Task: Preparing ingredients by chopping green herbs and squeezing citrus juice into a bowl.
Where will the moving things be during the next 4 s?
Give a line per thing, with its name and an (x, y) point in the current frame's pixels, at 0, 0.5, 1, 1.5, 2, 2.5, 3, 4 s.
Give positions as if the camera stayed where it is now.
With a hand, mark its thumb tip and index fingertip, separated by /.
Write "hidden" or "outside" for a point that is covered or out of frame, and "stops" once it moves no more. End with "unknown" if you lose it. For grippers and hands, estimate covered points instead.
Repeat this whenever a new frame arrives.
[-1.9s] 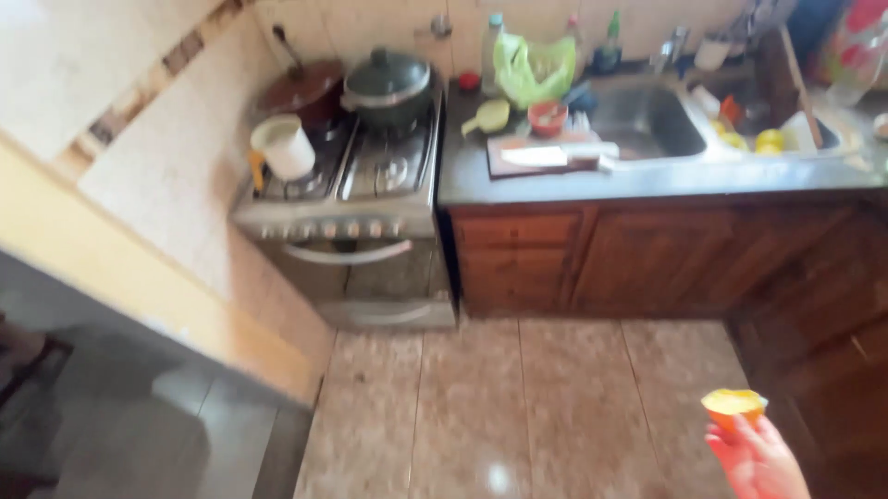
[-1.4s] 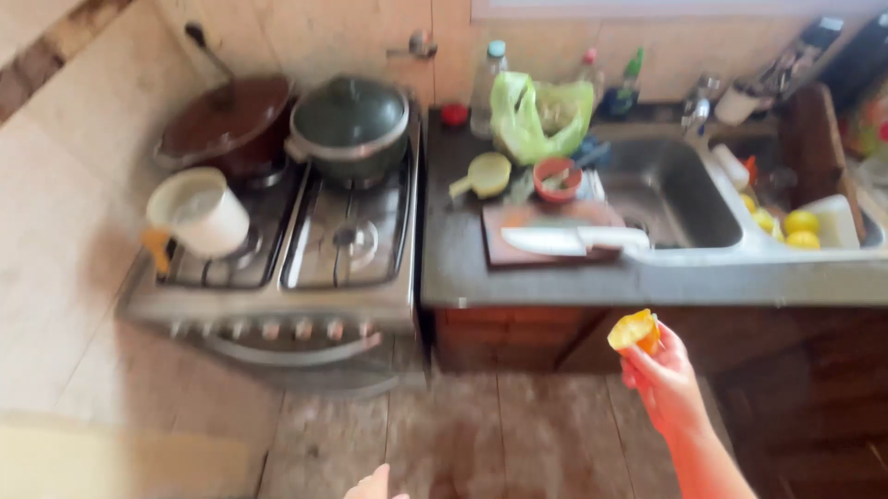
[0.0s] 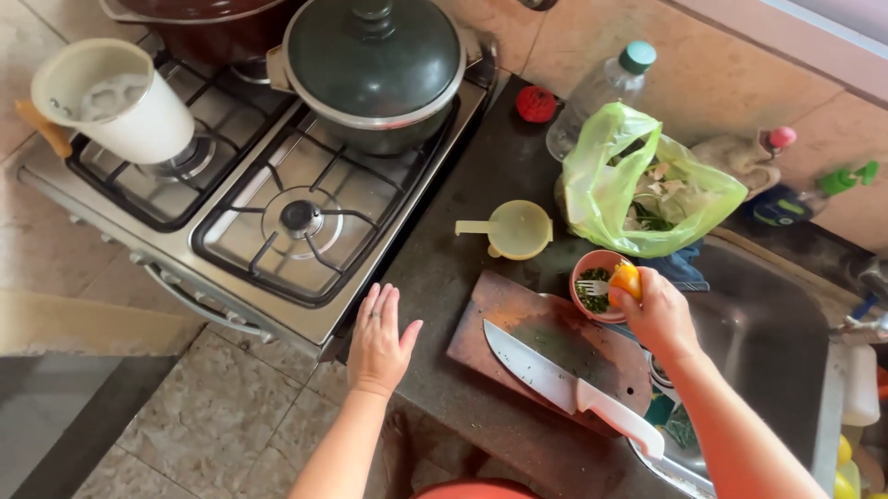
right hand: (613, 295)/(633, 273) (614, 282)/(636, 282) (607, 282)/(630, 289) (627, 303)/(649, 255) (618, 292)/(630, 285) (609, 283)/(634, 284) (616, 277)/(624, 261) (620, 282)/(623, 260)

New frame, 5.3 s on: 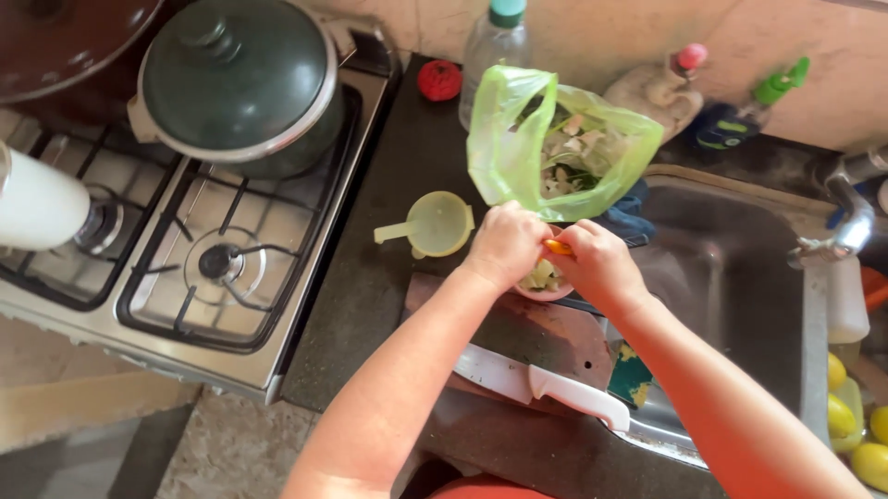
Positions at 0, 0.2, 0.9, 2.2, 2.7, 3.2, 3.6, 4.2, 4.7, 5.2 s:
orange citrus half: (555, 247) (553, 240) (557, 246) (552, 252) (548, 239) (551, 244) (571, 197) (553, 202) stops
small pink bowl: (544, 277) (544, 277) (544, 277) (544, 277) (544, 277) (544, 277) (544, 277) (548, 264) (548, 262) (500, 299)
black-handled fork: (532, 265) (532, 265) (532, 265) (532, 265) (532, 265) (532, 265) (532, 265) (556, 272) (576, 277) (525, 298)
left hand: (545, 241)/(546, 241) (546, 240)/(549, 234) (555, 243)/(562, 237) (537, 248)/(551, 246) (541, 234)/(552, 227) (542, 244)/(553, 238) (551, 196)/(557, 190) (547, 303)/(552, 227) (540, 308)/(543, 221) (491, 343)/(501, 256)
right hand: (550, 255)/(560, 243) (550, 248)/(576, 253) (555, 265)/(567, 231) (549, 266)/(556, 258) (528, 259)/(547, 252) (535, 256)/(551, 266) (544, 266)/(551, 253) (596, 259)/(580, 252) (613, 279)/(598, 288) (577, 318)/(557, 315)

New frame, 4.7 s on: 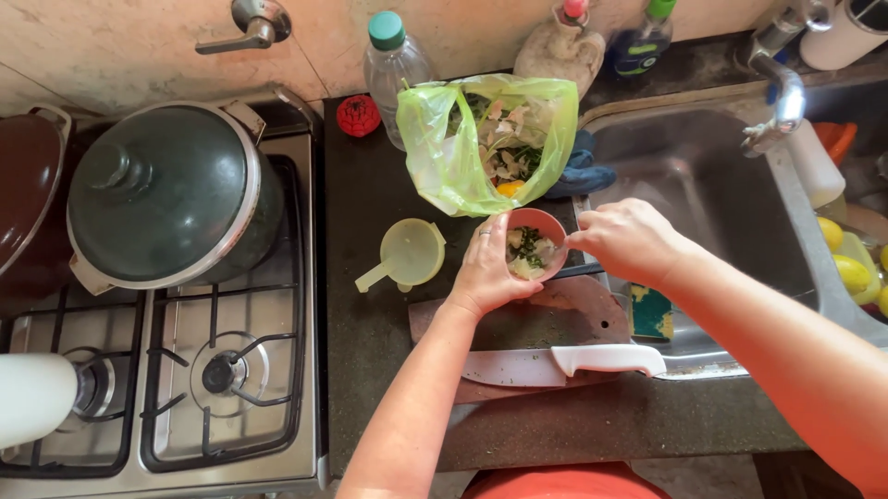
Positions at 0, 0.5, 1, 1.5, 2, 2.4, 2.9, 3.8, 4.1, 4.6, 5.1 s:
small pink bowl: (530, 245) (498, 302) (481, 319) stops
black-handled fork: (562, 249) (521, 292) (514, 319) (514, 315) (515, 309) (506, 313) (508, 309) (505, 307) (503, 314) (502, 318) (515, 300)
left hand: (541, 293)/(509, 210) (508, 348)/(482, 263) (494, 368)/(471, 280) stops
right hand: (596, 238)/(586, 252) (578, 291)/(558, 296) (557, 316)/(531, 318) (566, 325)/(533, 312) (569, 323)/(543, 312) (549, 318)/(532, 314) (553, 313)/(529, 311) (555, 321)/(529, 314) (553, 322)/(523, 314) (549, 326)/(524, 320) (557, 312)/(539, 306)

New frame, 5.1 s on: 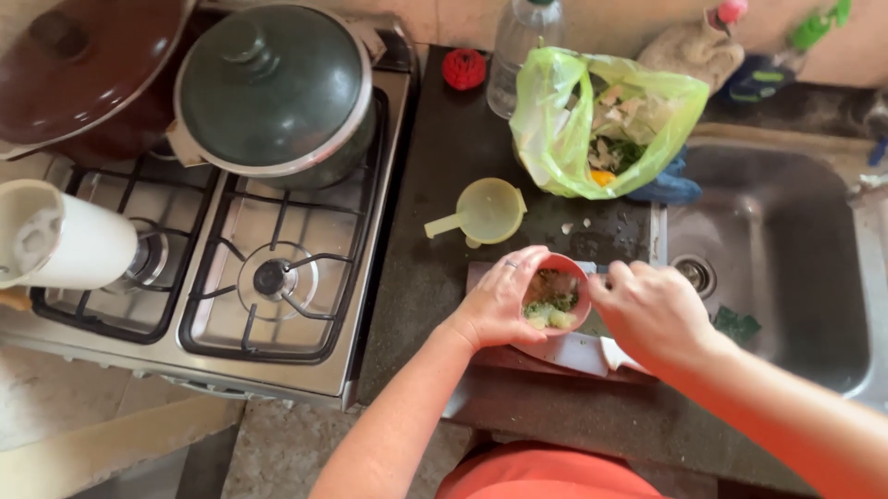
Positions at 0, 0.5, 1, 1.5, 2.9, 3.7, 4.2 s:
small pink bowl: (552, 294) (553, 295) (552, 296) (553, 294) (554, 296) (553, 297) (568, 243)
black-handled fork: (580, 284) (570, 307) (581, 292) (565, 311) (574, 285) (569, 298) (585, 259)
left hand: (548, 345)/(551, 255) (547, 347)/(550, 256) (546, 346)/(550, 257) (545, 348)/(549, 255) (548, 346)/(553, 255) (546, 346)/(551, 256) (578, 285)/(559, 204)
right hand: (621, 305)/(603, 295) (612, 309)/(597, 312) (620, 307)/(605, 302) (615, 314)/(598, 315) (617, 302)/(597, 296) (616, 305)/(599, 307) (589, 284)/(591, 252)

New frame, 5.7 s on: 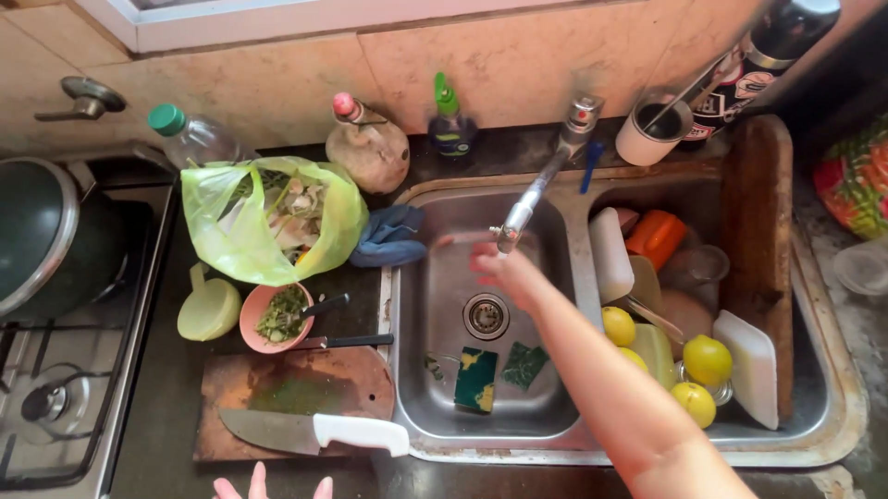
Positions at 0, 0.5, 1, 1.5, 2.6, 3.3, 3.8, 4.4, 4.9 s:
yellow lemon with dark spot: (692, 405) (692, 405) (692, 405) (692, 405) (719, 400) (729, 391) (710, 394) (697, 401) (697, 401)
round yellow lemon: (616, 326) (616, 326) (616, 326) (616, 326) (616, 326) (616, 326) (616, 326) (616, 320) (695, 331)
right hand: (480, 258)/(477, 248) (497, 270)/(496, 265) (567, 164)/(563, 147) (543, 417)/(518, 376) (746, 427)/(714, 370) (760, 393)/(745, 394) (710, 396)/(719, 391) (603, 337)/(622, 314) (722, 318)/(670, 308)

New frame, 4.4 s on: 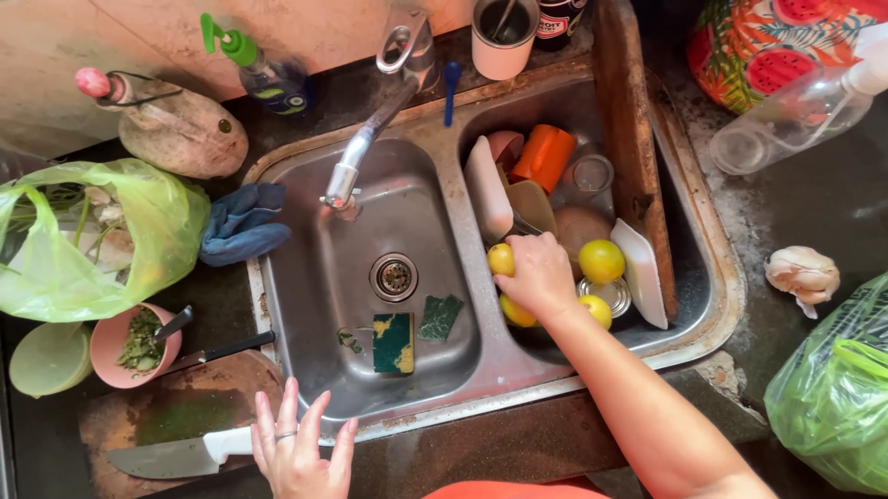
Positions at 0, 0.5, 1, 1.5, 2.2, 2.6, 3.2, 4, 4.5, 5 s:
round yellow lemon: (504, 259) (567, 260) (597, 259) (545, 273) (369, 401) (334, 422) (346, 413) (328, 415) (342, 397) (332, 409)
greenish-yellow lemon: (518, 310) (518, 310) (518, 310) (518, 310) (518, 310) (518, 237) (557, 268) (574, 269) (607, 274) (593, 273)
left hand: (352, 422)/(326, 398) (356, 419)/(331, 394) (356, 415)/(329, 388) (390, 402)/(382, 372) (349, 407)/(362, 377) (313, 430)/(331, 393) (325, 423)/(340, 384) (306, 425)/(324, 390) (309, 394)/(358, 380) (297, 406)/(350, 390)
right hand: (495, 279)/(512, 250) (591, 241)/(547, 239) (605, 242)/(571, 240) (575, 256)/(541, 246) (449, 346)/(445, 303) (498, 258)/(517, 229) (558, 283)/(539, 256) (579, 270)/(543, 264) (618, 267)/(574, 276) (603, 262)/(557, 274)

